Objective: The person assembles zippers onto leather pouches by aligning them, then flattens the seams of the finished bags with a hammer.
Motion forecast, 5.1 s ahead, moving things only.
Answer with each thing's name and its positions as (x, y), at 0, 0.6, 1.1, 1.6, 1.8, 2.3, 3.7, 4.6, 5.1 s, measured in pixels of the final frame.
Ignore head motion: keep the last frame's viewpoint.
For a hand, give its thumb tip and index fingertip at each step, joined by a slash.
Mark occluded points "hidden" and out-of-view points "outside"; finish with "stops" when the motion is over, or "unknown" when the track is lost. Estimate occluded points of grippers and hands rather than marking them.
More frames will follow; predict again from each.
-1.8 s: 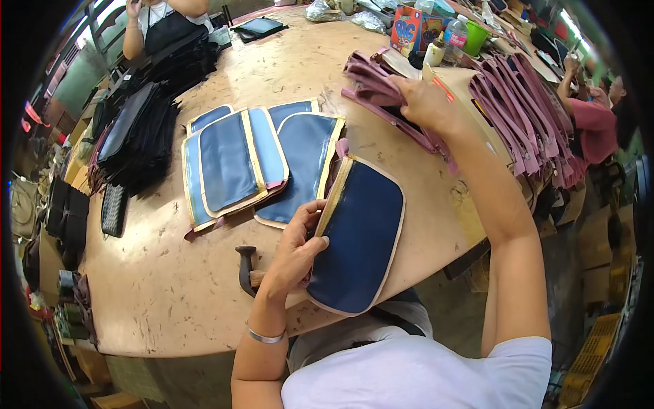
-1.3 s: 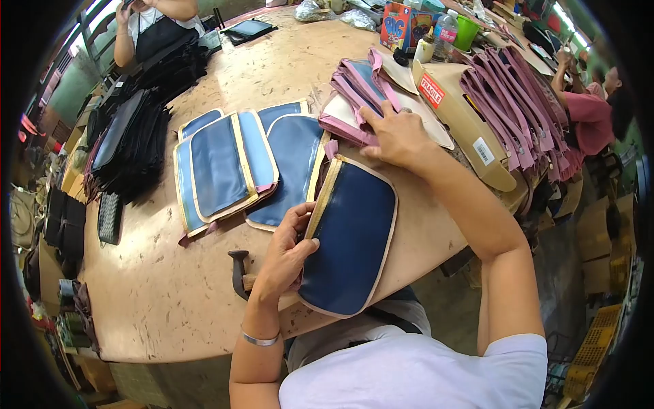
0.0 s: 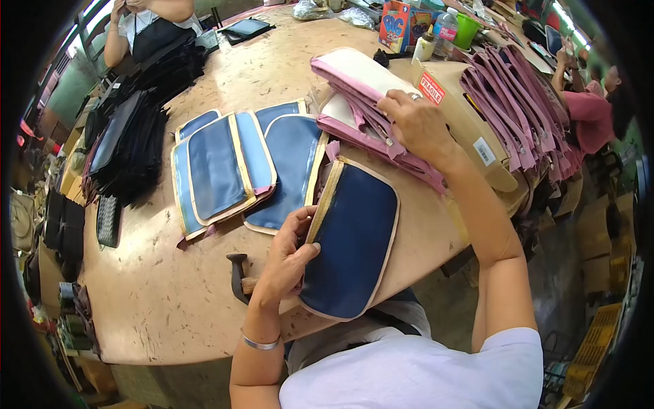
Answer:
navy pouch with pink zipper: (348, 240) (351, 241) (351, 242) (351, 244) (350, 244) (352, 261) (314, 284) (321, 308) (368, 348)
small stack of pink-trimmed pouches: (368, 125) (365, 125) (377, 122) (377, 116) (382, 108) (389, 123) stops
cream pouch with pink zipper: (370, 84) (375, 89) (392, 88) (402, 94) (406, 93) stops
left hand: (317, 248)/(320, 208) (317, 247)/(321, 207) (317, 248)/(321, 207) (317, 248)/(320, 207) (317, 248)/(319, 209) (319, 277)/(330, 233) (265, 286)/(282, 270) (353, 358)/(360, 349) (355, 382)/(369, 379)
right hand: (395, 114)/(386, 107) (391, 129)/(384, 120) (420, 140)/(427, 120) (376, 144)/(368, 106) (378, 135)/(373, 102) (377, 193)/(373, 175) (353, 261)/(343, 248) (302, 255)/(290, 251) (402, 367)/(389, 371)

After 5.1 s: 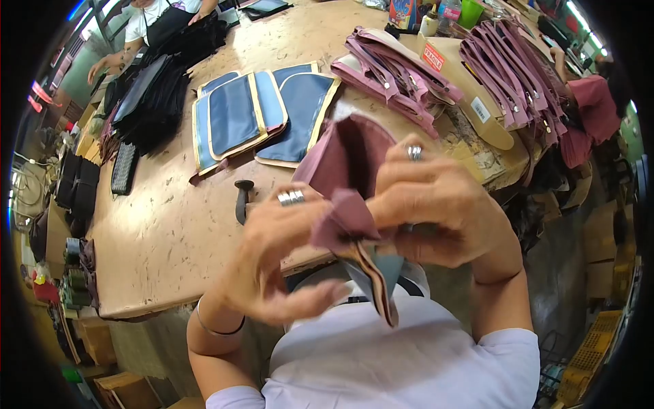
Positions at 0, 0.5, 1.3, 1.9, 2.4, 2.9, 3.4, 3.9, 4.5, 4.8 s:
navy pouch with pink zipper: (350, 204) (344, 184) (344, 179) (327, 186) (316, 194) (310, 194) (314, 198) (305, 195) stops
left hand: (338, 263)/(351, 243) (344, 224)/(338, 176) (342, 185)/(340, 163) (312, 184)/(314, 164) (297, 194)/(302, 166) (290, 191)/(294, 174) (299, 195)/(299, 181) (279, 179)/(279, 161) (299, 214)/(265, 179) (300, 218)/(262, 180)
right hand: (387, 241)/(370, 224) (350, 212)/(346, 162) (354, 183)/(358, 170) (333, 176)/(332, 174) (314, 183)/(303, 156) (301, 164)/(293, 156) (304, 179)/(298, 166) (289, 176)/(284, 162) (284, 197)/(286, 189) (290, 227)/(285, 202)

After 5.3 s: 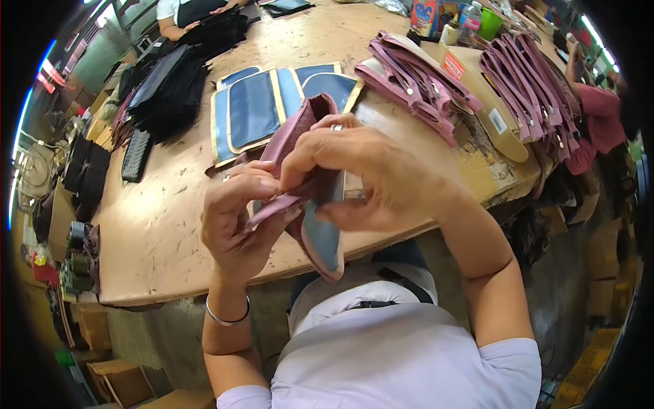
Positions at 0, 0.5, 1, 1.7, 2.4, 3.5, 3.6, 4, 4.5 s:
navy pouch with pink zipper: (312, 189) (296, 191) (296, 186) (306, 185) stops
left hand: (298, 209)/(267, 183) (297, 227)/(266, 190) (309, 225)/(295, 197) (317, 227)/(303, 213) (302, 225)/(300, 208) (293, 222)/(289, 211) (285, 218)/(279, 208) (281, 219)/(277, 212) (296, 216)/(286, 197)
right hand: (316, 208)/(298, 180) (303, 225)/(289, 206) (294, 206)/(288, 199) (311, 221)/(313, 208) (321, 195)/(316, 190) (328, 199)/(325, 193) (334, 182)/(329, 179) (327, 188)/(323, 183) (310, 206)/(305, 195)

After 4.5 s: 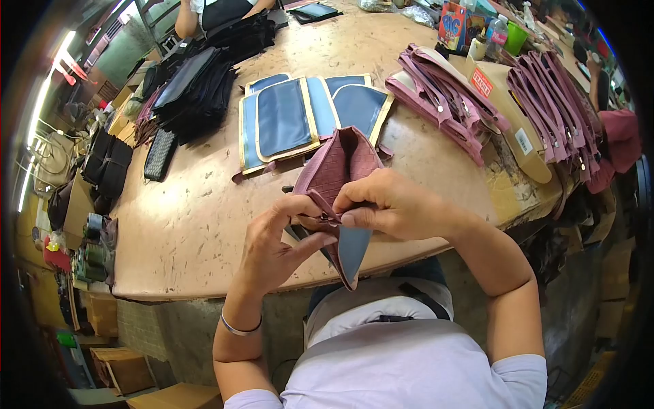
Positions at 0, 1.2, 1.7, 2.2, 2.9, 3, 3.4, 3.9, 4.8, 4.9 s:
navy pouch with pink zipper: (339, 202) (347, 203) (348, 206) (347, 205) (346, 214) (345, 211) (340, 212) stops
left hand: (329, 234)/(321, 216) (334, 246)/(337, 246) (338, 236)/(332, 216) (340, 240)/(347, 236) (332, 239)/(333, 232) (334, 239)/(333, 237) (346, 237)/(333, 228) (346, 246)/(340, 235) (343, 245)/(336, 240) (341, 245)/(334, 240)
right hand: (344, 225)/(338, 213) (347, 227)/(347, 218) (355, 227)/(362, 221) (363, 232)/(360, 224) (371, 228)/(365, 217) (373, 229)/(369, 218) (369, 232)/(367, 222) (361, 243)/(364, 234) (361, 234)/(359, 219) (366, 228)/(362, 210)

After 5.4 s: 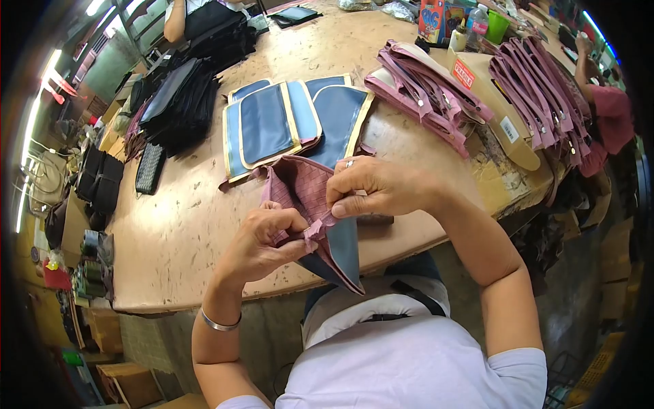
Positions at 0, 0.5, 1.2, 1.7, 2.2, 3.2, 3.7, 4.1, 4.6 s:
navy pouch with pink zipper: (317, 220) (310, 244) (330, 246) (332, 241) (331, 240) (342, 248) stops
left hand: (313, 243)/(302, 238) (300, 253)/(297, 245) (342, 234)/(335, 230) (328, 231)/(326, 223) (328, 226)/(325, 218) (316, 231)/(321, 224) (318, 228)/(319, 222) (319, 228)/(319, 219) (324, 226)/(323, 220)
right hand: (333, 217)/(336, 210) (343, 189)/(330, 206) (357, 226)/(358, 223) (366, 224)/(365, 217) (364, 226)/(366, 222) (364, 220)/(362, 212) (355, 218)/(358, 215) (350, 222)/(353, 216) (347, 222)/(349, 217)

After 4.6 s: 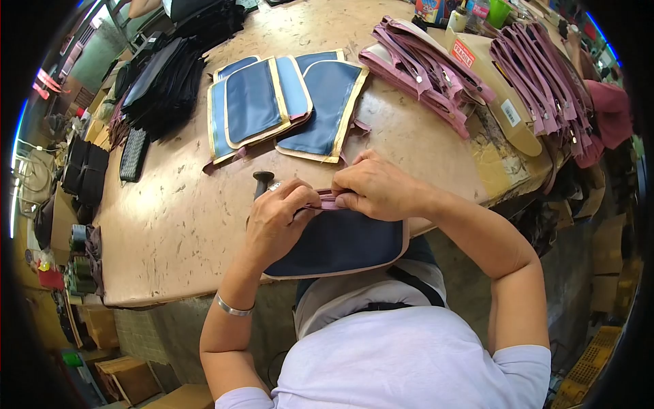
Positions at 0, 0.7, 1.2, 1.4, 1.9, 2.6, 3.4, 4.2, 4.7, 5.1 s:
navy pouch with pink zipper: (334, 231) (333, 232) (343, 236) (342, 238) (344, 239) (347, 241) (347, 241) (343, 249) (338, 253) (325, 247)
left hand: (315, 209)/(315, 201) (316, 207)/(314, 201) (296, 221)/(306, 212) (295, 223)/(304, 216) (301, 220)/(308, 214) (306, 219)/(307, 213) (298, 221)/(297, 216) (297, 224)/(297, 217) (300, 229)/(289, 228) (261, 250)/(246, 250)
right hand: (341, 204)/(343, 199) (327, 201)/(331, 195) (345, 207)/(349, 201) (339, 208)/(342, 201) (332, 212)/(336, 204) (322, 213)/(326, 206) (319, 215)/(324, 207) (315, 225)/(316, 215) (349, 224)/(351, 216) (391, 216)/(395, 210)

